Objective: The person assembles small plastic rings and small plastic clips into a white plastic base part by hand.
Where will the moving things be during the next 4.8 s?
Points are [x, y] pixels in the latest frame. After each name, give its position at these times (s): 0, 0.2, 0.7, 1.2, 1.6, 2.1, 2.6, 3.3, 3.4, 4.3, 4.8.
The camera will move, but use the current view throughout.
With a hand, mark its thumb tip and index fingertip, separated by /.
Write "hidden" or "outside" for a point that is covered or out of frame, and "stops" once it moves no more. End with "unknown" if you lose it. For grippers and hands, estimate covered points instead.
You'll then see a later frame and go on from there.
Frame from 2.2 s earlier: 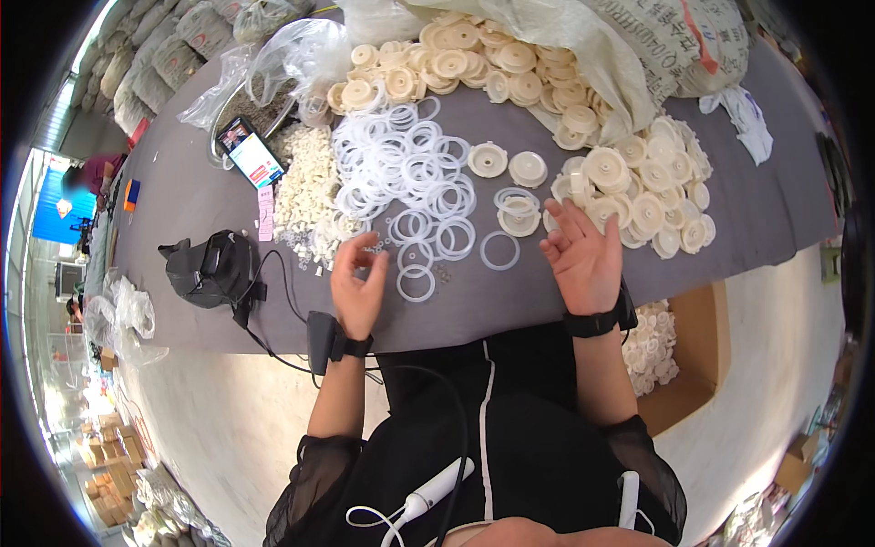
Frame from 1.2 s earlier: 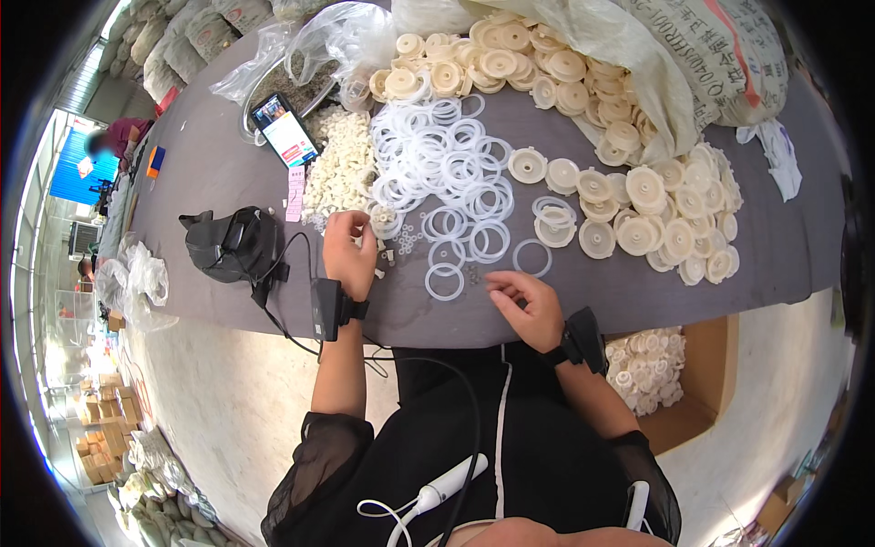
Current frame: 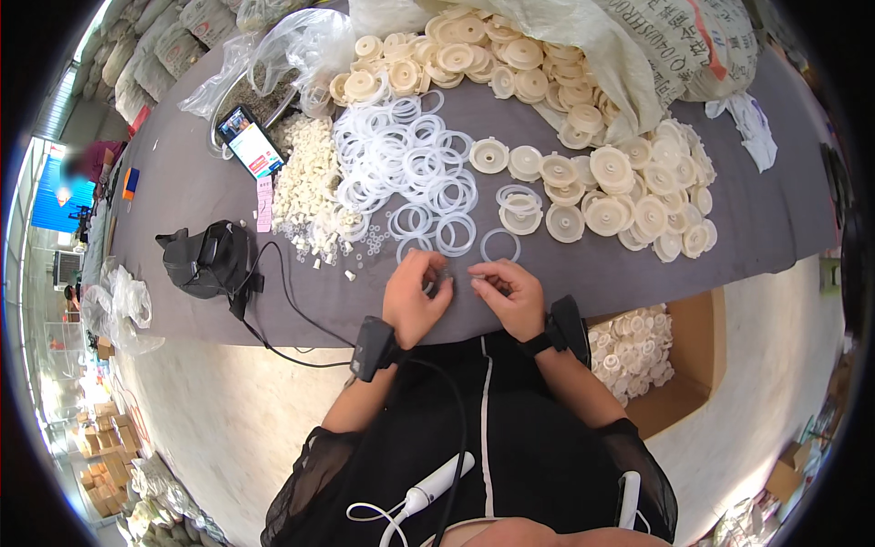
white round plastic base: [584, 120] [584, 120] [584, 120] [584, 120] [589, 117] [556, 125] [496, 250] [486, 285] [488, 282] [489, 289] [457, 324]
small white plastic clip: [477, 278] [475, 275] [463, 285] [497, 266] [512, 261] [515, 261] [493, 264] hidden hidden hidden hidden
small metal spring: hidden hidden [453, 288] [488, 260] [505, 261] [511, 254] hidden hidden hidden hidden hidden
left hand: [447, 281]/[442, 265] [457, 293]/[462, 274] [446, 291]/[453, 275] [470, 267]/[473, 232] [575, 144]/[589, 117] [539, 148]/[566, 115] [476, 268]/[480, 239] [466, 302]/[469, 268] [468, 303]/[471, 269] [389, 237]/[385, 235] [445, 303]/[442, 299]
right hand: [473, 284]/[470, 269] [470, 282]/[469, 264] [472, 287]/[468, 277] [492, 279]/[491, 265] [510, 268]/[506, 252] [514, 270]/[511, 253] [498, 273]/[492, 253] [482, 290]/[488, 273] [483, 291]/[488, 272] [492, 288]/[492, 271] [472, 322]/[465, 307]

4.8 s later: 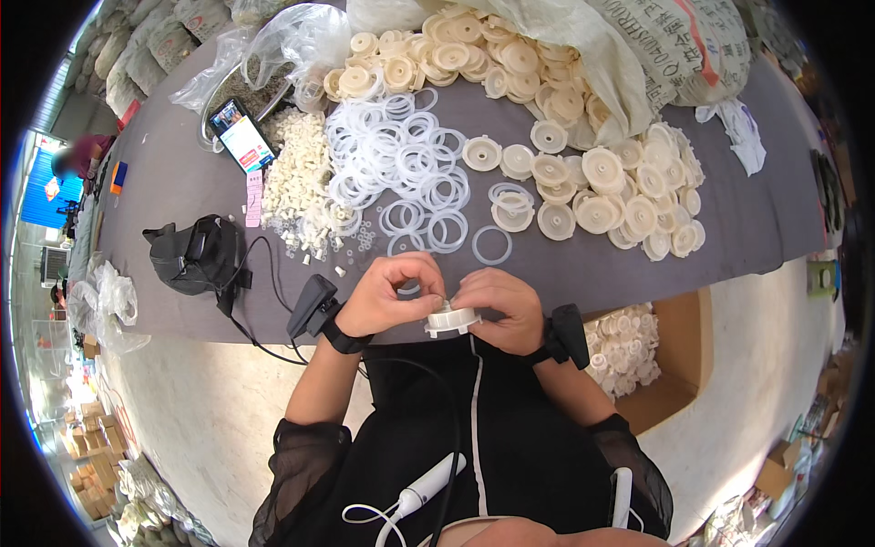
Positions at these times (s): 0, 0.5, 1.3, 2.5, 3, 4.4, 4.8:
white round plastic base: [451, 320] [451, 329] [460, 322] [630, 225] [631, 239] [598, 228] [615, 230]
white round plastic base: [513, 212] [513, 212] [513, 212] [513, 212] [513, 212] [568, 211] [523, 174]
small bunch of translucent rings: [511, 197] [511, 197] [511, 197] [511, 197] [511, 197] [569, 204] [565, 165]
pile of cream plastic bases: [629, 191] [629, 191] [629, 191] [629, 191] [656, 182] [665, 164] [665, 164]
left hand: [438, 299]/[435, 296] [439, 305]/[439, 301] [449, 345]/[455, 307] [532, 286]/[536, 218] [601, 237]/[637, 182] [552, 228]/[563, 202] [560, 176]/[559, 166]
right hand: [465, 319]/[459, 303] [460, 329]/[453, 312] [471, 325]/[466, 309] [607, 242]/[635, 218] [614, 246]/[666, 218] [583, 247]/[602, 209] [588, 252]/[612, 217]

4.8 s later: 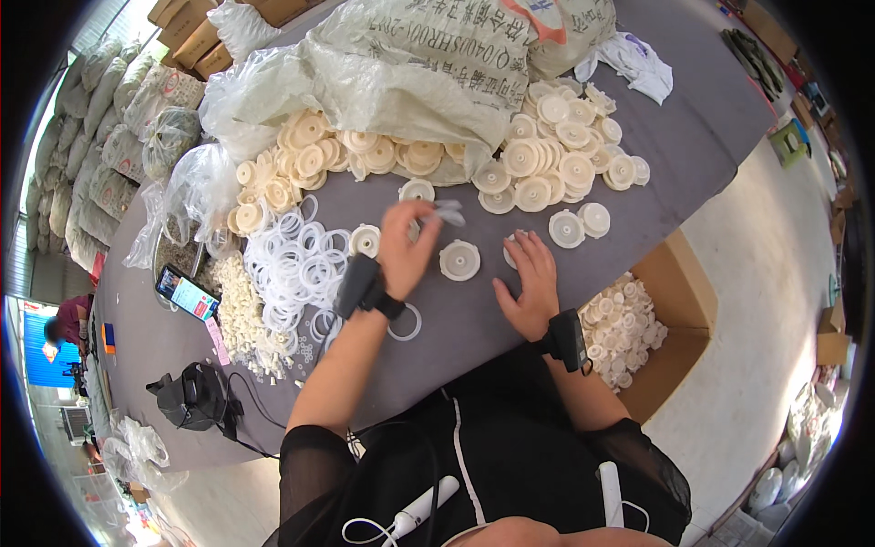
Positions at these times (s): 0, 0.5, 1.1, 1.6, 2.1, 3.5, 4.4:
white round plastic base: [517, 252] [516, 247] [459, 258] stops
white round plastic base: [365, 242] [382, 264] [360, 252] stops
white round plastic base: [399, 241] [401, 250] [384, 279] stops
left hand: [441, 228]/[436, 219] [391, 259]/[388, 251] [359, 358]/[351, 344] [292, 391]/[279, 384] [299, 360]/[292, 355] [308, 360]/[304, 354] [368, 356]/[357, 352]
right hand: [500, 283]/[508, 241] [499, 282]/[502, 247] [425, 306]/[415, 294] [402, 342]/[389, 338] [406, 346]/[394, 350] [392, 363]/[381, 358] [388, 366]/[378, 360]

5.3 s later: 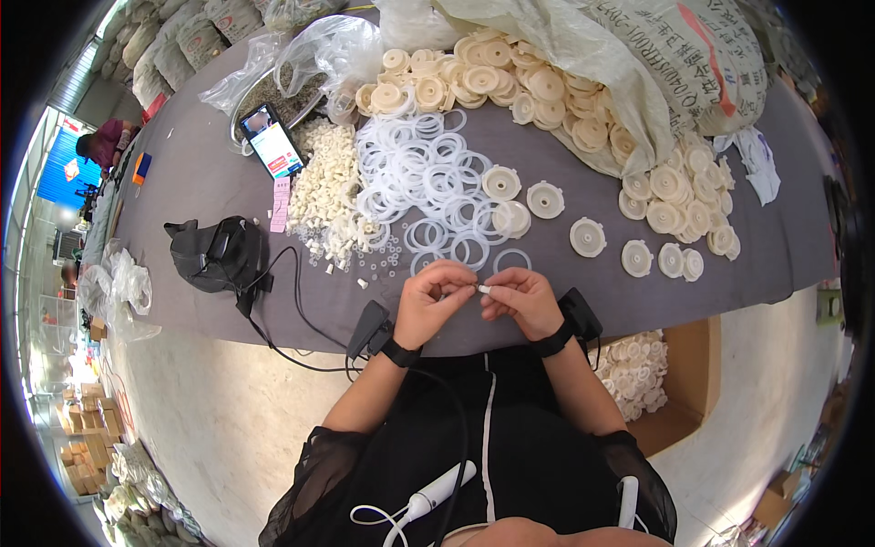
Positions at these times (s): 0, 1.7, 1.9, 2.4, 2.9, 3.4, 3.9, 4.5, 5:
white round plastic base: [500, 183] [500, 261] [491, 274] [498, 293] [521, 279] [479, 320] [475, 348] [480, 347] [481, 354]
small white plastic clip: [484, 289] [501, 278] [493, 288] [487, 307] hidden hidden hidden hidden hidden
small metal spring: [474, 286] [497, 272] [487, 283] hidden hidden hidden hidden hidden hidden
left hand: [469, 292]/[473, 282] [481, 276]/[482, 252] [473, 288]/[473, 261] [478, 309]/[482, 282] [415, 270]/[419, 265] [464, 289]/[464, 282] [463, 332]/[470, 327] [469, 360]/[483, 328] [469, 368]/[482, 336]
right hand: [494, 288]/[486, 283] [504, 287]/[500, 271] [497, 293]/[493, 279] [495, 303]/[500, 281] [525, 280]/[514, 264] [489, 329]/[490, 313] [485, 348]/[483, 333] [489, 345]/[492, 334] [487, 353]/[491, 337]

